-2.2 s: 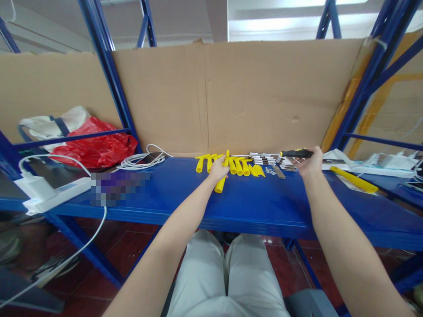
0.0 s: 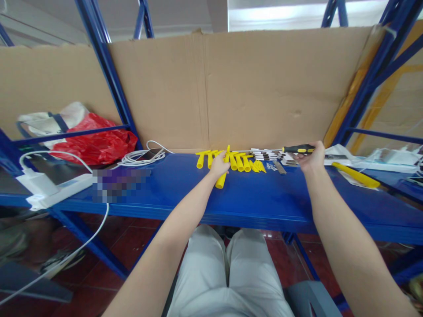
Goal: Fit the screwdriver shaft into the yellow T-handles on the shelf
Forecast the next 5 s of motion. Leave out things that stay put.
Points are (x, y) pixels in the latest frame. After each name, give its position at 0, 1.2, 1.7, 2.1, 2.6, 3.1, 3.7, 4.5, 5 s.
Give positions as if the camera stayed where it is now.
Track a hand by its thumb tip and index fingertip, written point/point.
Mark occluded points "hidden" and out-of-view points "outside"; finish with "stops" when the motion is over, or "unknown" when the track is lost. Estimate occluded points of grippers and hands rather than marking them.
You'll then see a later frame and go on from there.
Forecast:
black and yellow screwdriver: (285, 150) hidden (286, 152) (283, 154) (274, 157) (243, 172) stops
yellow T-handle scraper: (225, 167) (225, 168) (225, 167) (225, 167) (225, 167) (226, 168) (233, 170) stops
left hand: (228, 165)/(228, 150) (227, 165)/(226, 150) (228, 165)/(228, 151) (227, 164)/(227, 150) (228, 164)/(227, 149) (229, 164)/(228, 149) (237, 168)/(239, 151) (243, 173)/(250, 155) (242, 170)/(245, 152)

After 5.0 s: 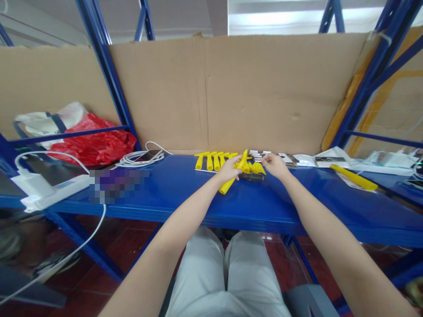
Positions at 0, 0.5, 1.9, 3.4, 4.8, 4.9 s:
yellow T-handle scraper: (235, 173) (234, 171) (270, 167) (238, 169) stops
left hand: (241, 172)/(244, 154) (242, 170)/(241, 152) (273, 161)/(277, 160) (236, 172)/(254, 166) stops
right hand: (261, 161)/(263, 163) (276, 171)/(276, 172) (283, 161)/(281, 159) (259, 162)/(259, 164) unknown

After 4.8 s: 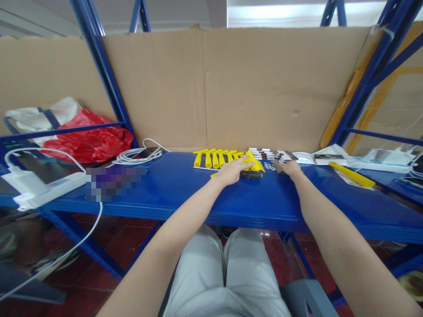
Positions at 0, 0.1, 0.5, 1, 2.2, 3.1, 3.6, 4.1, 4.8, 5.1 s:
yellow T-handle scraper: (237, 167) (236, 167) (236, 168) (237, 168) (236, 168) (236, 167) (235, 167) (241, 163) (257, 155) (234, 142)
left hand: (236, 170)/(254, 164) (236, 169)/(254, 164) (237, 169)/(254, 164) (238, 170)/(255, 164) (235, 169)/(249, 156) (235, 170)/(250, 157) (236, 169)/(249, 157) (239, 170)/(252, 158) (243, 164)/(250, 155) (227, 150)/(229, 142)

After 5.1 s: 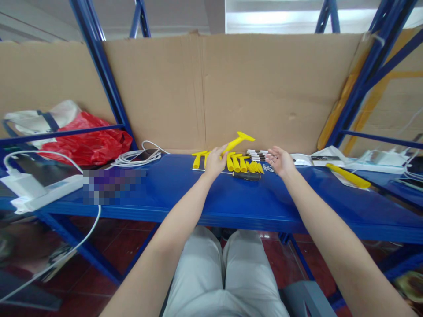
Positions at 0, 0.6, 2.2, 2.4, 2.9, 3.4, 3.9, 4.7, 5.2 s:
yellow T-handle scraper: (233, 144) (195, 157) hidden (192, 160) (190, 160) (190, 160) (190, 160) (193, 160) (194, 159)
left hand: (225, 152)/(228, 144) (188, 152)/(190, 148) unknown
right hand: (272, 149)/(274, 146) (268, 152)/(270, 149) (262, 154)/(264, 151) stops

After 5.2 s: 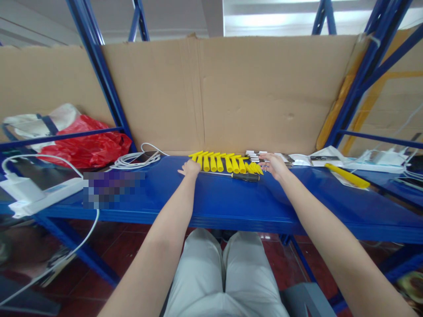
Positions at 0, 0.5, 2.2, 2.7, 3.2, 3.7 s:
yellow scraper with card label: (346, 174) (346, 174) (340, 171) (312, 146) (233, 141) (233, 152)
left hand: (195, 164)/(194, 162) (196, 165)/(196, 162) (215, 161)/(221, 156) (220, 157)/(223, 152) (222, 150)/(224, 148) (220, 148)/(226, 151)
right hand: (260, 158)/(260, 154) (259, 158)/(259, 154) (340, 178)/(352, 173) (320, 158)/(325, 150) (247, 149)/(245, 140) (244, 158)/(242, 149)

